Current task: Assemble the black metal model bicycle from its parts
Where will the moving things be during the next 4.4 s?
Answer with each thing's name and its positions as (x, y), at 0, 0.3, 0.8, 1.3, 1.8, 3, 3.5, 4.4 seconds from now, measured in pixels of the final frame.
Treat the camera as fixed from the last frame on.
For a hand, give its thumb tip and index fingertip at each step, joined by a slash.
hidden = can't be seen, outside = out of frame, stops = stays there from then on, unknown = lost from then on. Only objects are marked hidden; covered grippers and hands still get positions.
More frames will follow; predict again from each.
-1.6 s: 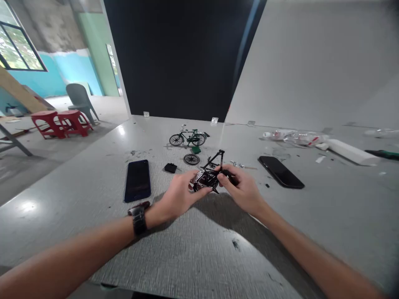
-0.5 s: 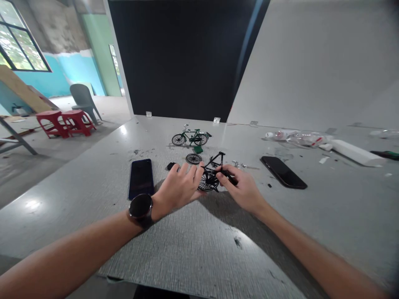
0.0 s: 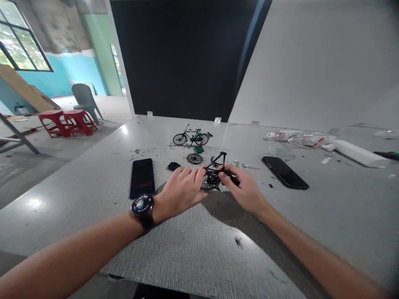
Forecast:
small black screwdriver: (232, 177) (233, 178) (233, 182) (238, 172) (234, 174) (233, 170) (240, 170) (242, 171)
left hand: (210, 192)/(205, 166) (210, 189)/(209, 172) (208, 189)/(206, 182) (208, 189)/(204, 182) (208, 190)/(205, 182) (209, 190)/(206, 182) (209, 190)/(205, 182) (208, 189)/(203, 179)
right hand: (219, 172)/(216, 172) (219, 174)/(214, 173) (217, 181)/(213, 173) (225, 171)/(225, 168) (224, 176)/(224, 176) (228, 170)/(229, 173) (231, 172)/(234, 174) (234, 171)/(236, 173)

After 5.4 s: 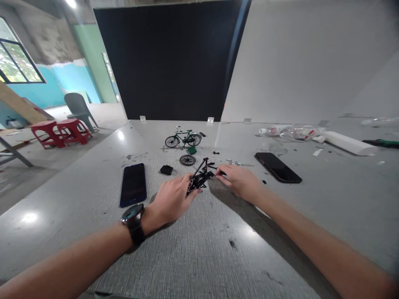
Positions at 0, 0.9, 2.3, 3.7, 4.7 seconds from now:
small black screwdriver: (222, 174) (220, 178) (216, 185) (224, 173) (219, 184)
right hand: (219, 176)/(218, 178) (212, 178)/(218, 176) (209, 182)/(212, 182) (216, 173)/(217, 172) (209, 181)/(214, 185)

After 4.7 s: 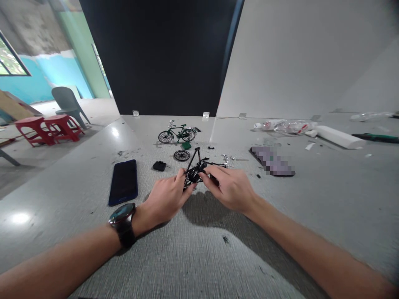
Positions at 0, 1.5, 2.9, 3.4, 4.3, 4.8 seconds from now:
black model bicycle frame with rear wheel: (194, 172) (193, 170) (183, 172) (183, 172) (182, 172) (180, 169)
small black screwdriver: (213, 179) (222, 171) (217, 173) (227, 159) stops
left hand: (193, 185)/(185, 173) (192, 181)/(187, 170) (184, 167)/(189, 170) (185, 167)/(186, 173) (186, 167)/(185, 174) (184, 164)/(182, 170)
right hand: (202, 176)/(207, 180) (202, 176)/(208, 156) (204, 173)/(203, 156) (223, 158)/(218, 160) (222, 167)/(222, 167) (220, 161)/(217, 157)

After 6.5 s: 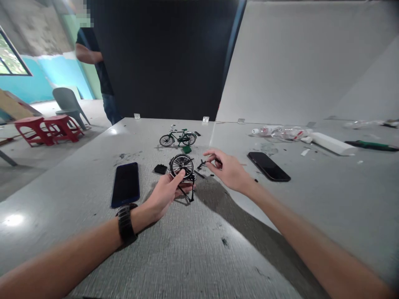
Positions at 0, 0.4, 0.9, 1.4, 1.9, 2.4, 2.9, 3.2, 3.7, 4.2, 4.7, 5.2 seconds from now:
small black screwdriver: (217, 161) (216, 171) (214, 175) (214, 174) (213, 176) (212, 177) (213, 177) (212, 177) (212, 177) (211, 177) (212, 177) (215, 175)
left hand: (187, 168)/(189, 177) (187, 169)/(190, 175) (190, 169)/(194, 174) (192, 172)/(196, 174) (197, 173)/(197, 174) (194, 172)/(195, 174) (190, 170)/(193, 174) (190, 169)/(193, 174) (192, 169)/(193, 174) (192, 170)/(194, 173) (193, 172)/(196, 176) (190, 170)/(194, 176)
right hand: (207, 162)/(203, 157) (203, 170)/(200, 168) (196, 175)/(195, 174) (197, 175)/(200, 177) (194, 177)/(198, 179) (194, 178)/(196, 180) (197, 176)/(196, 176) (198, 177)/(196, 176) (198, 177)/(196, 177) (198, 177)/(196, 177) (198, 177)/(197, 177) (200, 173)/(197, 170)

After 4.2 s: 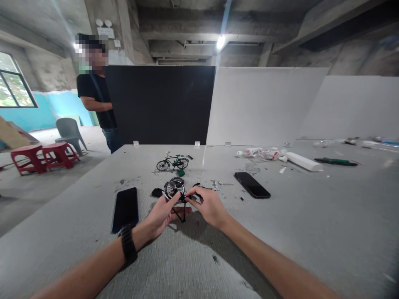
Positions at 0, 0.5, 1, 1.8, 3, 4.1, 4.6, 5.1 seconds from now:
black model bicycle frame with rear wheel: (177, 195) (178, 195) (175, 193) (176, 193) (172, 199) (168, 196) (167, 189) (168, 190)
small black screwdriver: (198, 197) (198, 197) (201, 195) (202, 195) (202, 198) (199, 200) (219, 178) (216, 183)
left hand: (182, 192)/(185, 194) (183, 193)/(187, 196) (180, 191)/(184, 197) (187, 199)/(188, 196) (183, 199)/(180, 190) (182, 198)/(178, 190) (180, 192)/(176, 194) (181, 192)/(177, 194)
right hand: (187, 198)/(186, 198) (188, 198)/(187, 197) (188, 194)/(186, 192) (188, 193)/(188, 193) (186, 196)/(186, 195) (185, 201)/(186, 194) (213, 173)/(207, 178) (206, 183)/(206, 185)

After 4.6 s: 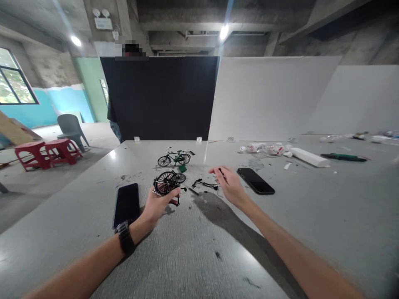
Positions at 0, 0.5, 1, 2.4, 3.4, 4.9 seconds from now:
right hand: (216, 169)/(210, 174) (209, 179)/(209, 181) (207, 188)/(198, 187) unknown

